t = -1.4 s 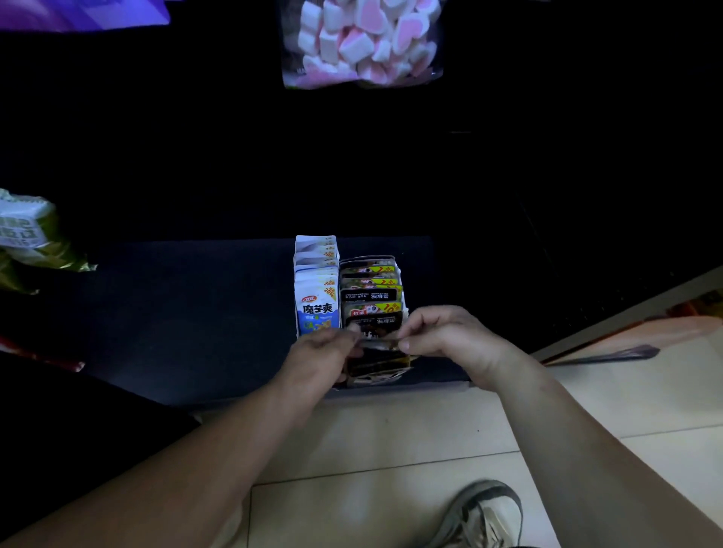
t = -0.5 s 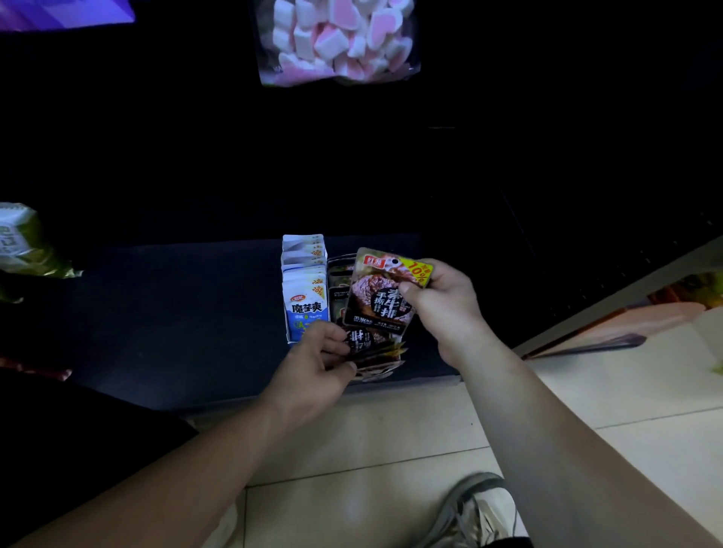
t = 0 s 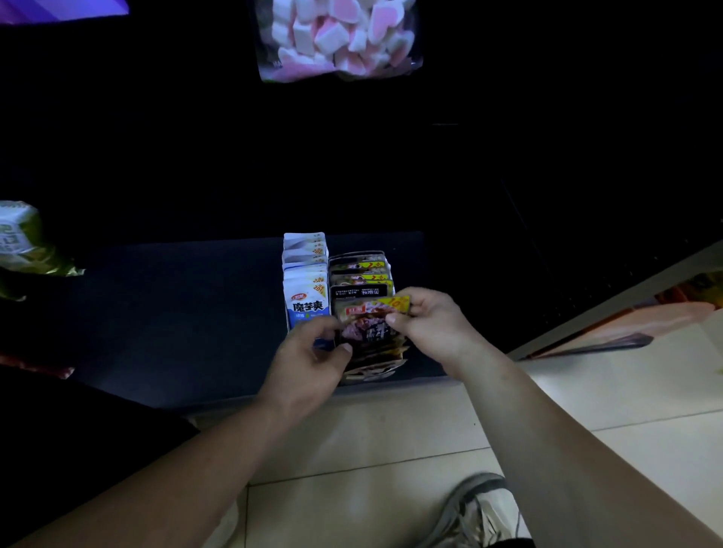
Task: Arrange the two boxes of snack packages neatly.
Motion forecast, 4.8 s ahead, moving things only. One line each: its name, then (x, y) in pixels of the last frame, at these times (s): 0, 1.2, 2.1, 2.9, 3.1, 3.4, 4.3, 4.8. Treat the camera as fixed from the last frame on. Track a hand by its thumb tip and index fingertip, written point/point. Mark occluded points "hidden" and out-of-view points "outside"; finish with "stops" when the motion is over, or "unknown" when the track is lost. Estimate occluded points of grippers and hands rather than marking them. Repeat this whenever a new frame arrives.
dark steak snack packet: hidden (353, 309) (357, 308) (367, 301) (356, 317) (362, 325) hidden hidden
left hand: (349, 343)/(349, 324) (343, 330)/(335, 294) (338, 321)/(332, 321) (357, 359)/(361, 346) (348, 350)/(349, 344) (340, 338)/(338, 316) (347, 366)/(358, 339) (344, 358)/(352, 338)
right hand: (389, 318)/(382, 311) (376, 295)/(376, 297) (371, 313)/(374, 272) (389, 302)/(385, 296) (382, 313)/(376, 313) (401, 329)/(392, 330) (376, 309)/(373, 298) (378, 293)/(376, 288)

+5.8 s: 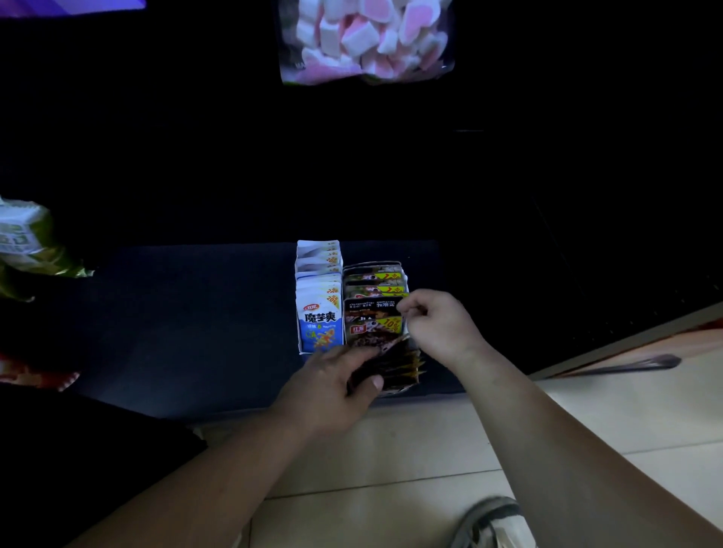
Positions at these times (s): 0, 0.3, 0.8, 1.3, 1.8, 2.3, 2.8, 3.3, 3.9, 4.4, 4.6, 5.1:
dark steak snack packet: (372, 307) (372, 307) (372, 307) (372, 307) (372, 321) (384, 302) (386, 324) (387, 304) (367, 303) (385, 316) hidden hidden
left hand: (379, 378)/(377, 345) (378, 388)/(377, 352) (366, 361)/(370, 346) (354, 343)/(363, 307) (364, 378)/(373, 352) (358, 349)/(356, 323) (359, 332)/(364, 333) (354, 313)/(364, 285) (327, 301)/(350, 274) (368, 317)/(382, 296) (360, 346)/(375, 339) (376, 364)/(367, 320)
right hand: (412, 317)/(394, 308) (381, 322)/(378, 309) (402, 311)/(395, 315) (402, 315)/(388, 314) (396, 306)/(391, 291) (409, 279)/(410, 284) (423, 336)/(404, 312) (387, 293)/(388, 291) (412, 326)/(389, 294) (421, 340)/(390, 299) (424, 339)/(396, 291) (413, 325)/(389, 295)

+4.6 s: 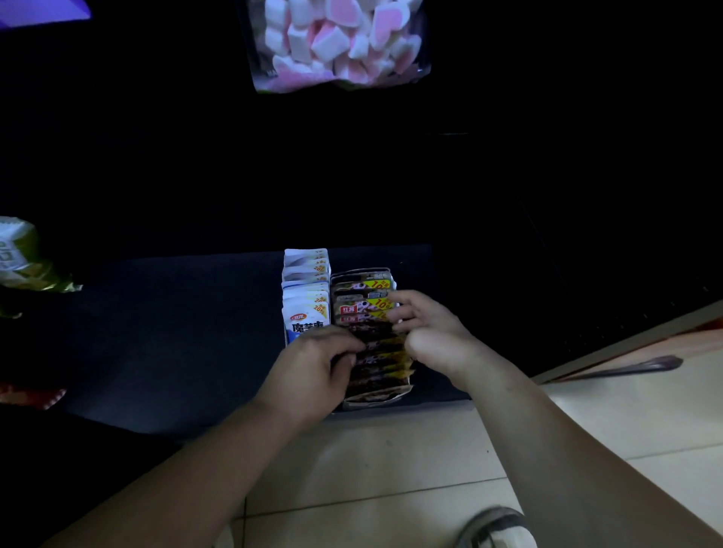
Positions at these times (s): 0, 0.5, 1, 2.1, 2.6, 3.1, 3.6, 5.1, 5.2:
dark steak snack packet: hidden (362, 295) (362, 295) (362, 295) (357, 304) (360, 310) (357, 315) (369, 288) (360, 310)
left hand: (347, 356)/(362, 349) (363, 375)/(354, 329) (350, 347)/(355, 341) (351, 352)/(354, 333) (357, 359)/(361, 337) (353, 348)/(362, 330) (351, 351)/(358, 337) (348, 353)/(351, 336) (348, 354)/(350, 335)
right hand: (413, 348)/(384, 298) (403, 333)/(378, 302) (364, 340)/(360, 326) (389, 315)/(380, 318) (380, 308)/(376, 294) (389, 323)/(386, 330) (379, 296)/(379, 291) (392, 289)/(385, 284) (385, 309)/(376, 299)

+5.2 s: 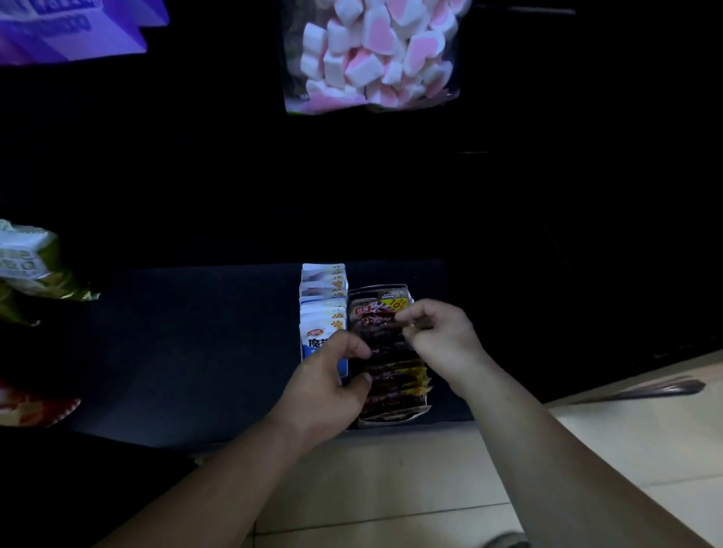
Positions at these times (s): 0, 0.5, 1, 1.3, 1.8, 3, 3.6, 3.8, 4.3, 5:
dark steak snack packet: hidden (374, 300) (374, 300) (374, 300) (376, 316) (375, 328) (375, 328) (377, 329) (375, 322) (396, 343)
left hand: (367, 373)/(369, 354) (369, 371)/(377, 329) (368, 373)/(372, 332) (362, 361)/(364, 325) (373, 365)/(378, 343) (365, 365)/(357, 325) (365, 365)/(350, 312) (363, 362)/(358, 341) (360, 335)/(361, 312) (363, 358)/(372, 353)
right hand: (403, 328)/(395, 317) (389, 321)/(386, 322) (394, 303)/(393, 299) (399, 312)/(394, 319) (394, 302)/(393, 286) (389, 313)/(391, 301) (391, 309)/(398, 287) (395, 308)/(399, 292) (396, 307)/(395, 307) (405, 321)/(425, 290)

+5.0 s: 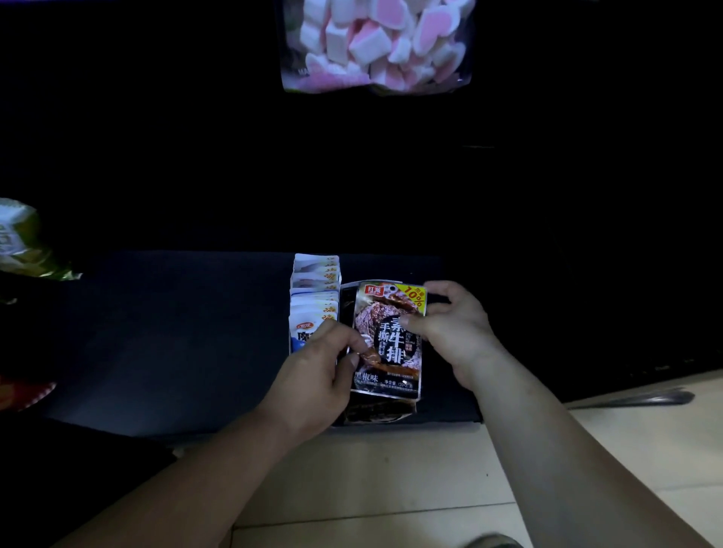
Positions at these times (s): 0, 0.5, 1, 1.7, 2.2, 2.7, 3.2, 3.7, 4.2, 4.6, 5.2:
dark steak snack packet: (389, 341) (401, 268) hidden hidden hidden hidden hidden hidden hidden hidden hidden
dark steak snack packet: hidden (377, 325) (368, 310) (368, 314) (398, 290) (387, 320) (410, 266) (372, 287) (372, 314) hidden hidden
left hand: (354, 355)/(363, 350) (365, 370)/(365, 336) (358, 365)/(364, 332) (361, 365)/(365, 339) (367, 332)/(343, 275) (355, 326)/(357, 327) (360, 346)/(357, 310) (356, 347)/(354, 330) (352, 340)/(345, 320) (363, 353)/(361, 313) (361, 355)/(356, 301)
right hand: (399, 318)/(421, 288) (423, 268)/(419, 261) (399, 308)/(388, 308) (389, 304)/(386, 292) (438, 278)/(440, 270) (420, 321)/(403, 274) (424, 266)/(420, 257) (395, 288)/(388, 280) (401, 302)/(399, 287) (410, 304)/(396, 275) (404, 288)/(411, 294)

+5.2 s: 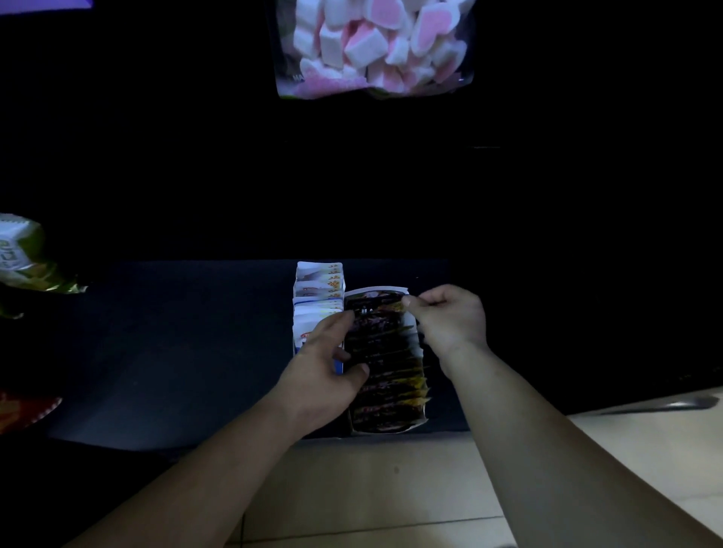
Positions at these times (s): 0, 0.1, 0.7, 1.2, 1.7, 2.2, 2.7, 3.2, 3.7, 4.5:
dark steak snack packet: (376, 306) (377, 305) (372, 320) (404, 291) (388, 295) (385, 300) (363, 302) (383, 299) (382, 311) (382, 297)
left hand: (366, 365)/(359, 309) (370, 366)/(355, 304) (367, 366)/(368, 340) (350, 335)/(349, 301) (336, 306)/(341, 307) (372, 285)/(391, 253) (341, 322)/(346, 286) (364, 294)/(382, 285) (354, 306)/(367, 306) (349, 253)/(363, 250)
right hand: (409, 294)/(417, 300) (414, 291)/(422, 300) (395, 303)/(393, 301) (447, 282)/(439, 285) (438, 327)/(432, 281) (412, 328)/(421, 276) (375, 300)/(387, 270) (408, 306)/(406, 278) (408, 299)/(403, 303) (407, 288)/(420, 255)

